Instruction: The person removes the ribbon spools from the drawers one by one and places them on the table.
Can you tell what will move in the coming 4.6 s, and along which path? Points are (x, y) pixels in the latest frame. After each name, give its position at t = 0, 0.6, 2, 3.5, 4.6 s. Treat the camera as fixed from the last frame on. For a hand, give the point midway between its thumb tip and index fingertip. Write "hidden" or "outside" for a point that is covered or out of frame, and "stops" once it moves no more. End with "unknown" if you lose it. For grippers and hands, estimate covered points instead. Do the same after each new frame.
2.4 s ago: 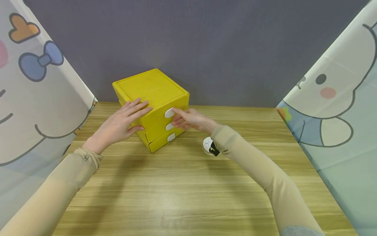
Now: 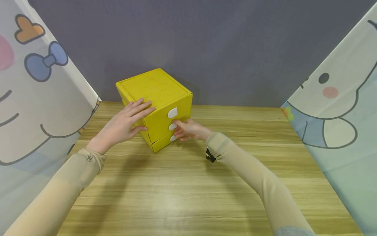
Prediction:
yellow middle drawer with white handle: (169, 129) (169, 130) (173, 132) (175, 134) (177, 136)
right hand: (171, 128) (172, 128) (180, 135) (185, 140) (188, 145)

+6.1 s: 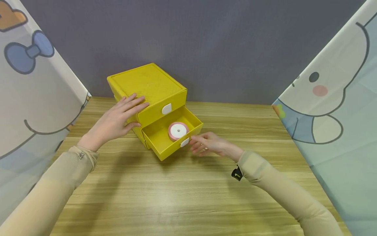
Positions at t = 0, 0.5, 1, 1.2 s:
right hand: (190, 142) (193, 132) (188, 122) unknown

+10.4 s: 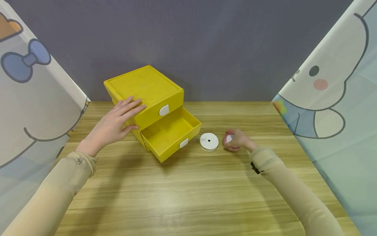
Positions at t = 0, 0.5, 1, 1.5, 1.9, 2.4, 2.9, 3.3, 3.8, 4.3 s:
right hand: (226, 141) (225, 142) (225, 142) (225, 137) (218, 137) (203, 140) (187, 146) (184, 145) (182, 147) (181, 145)

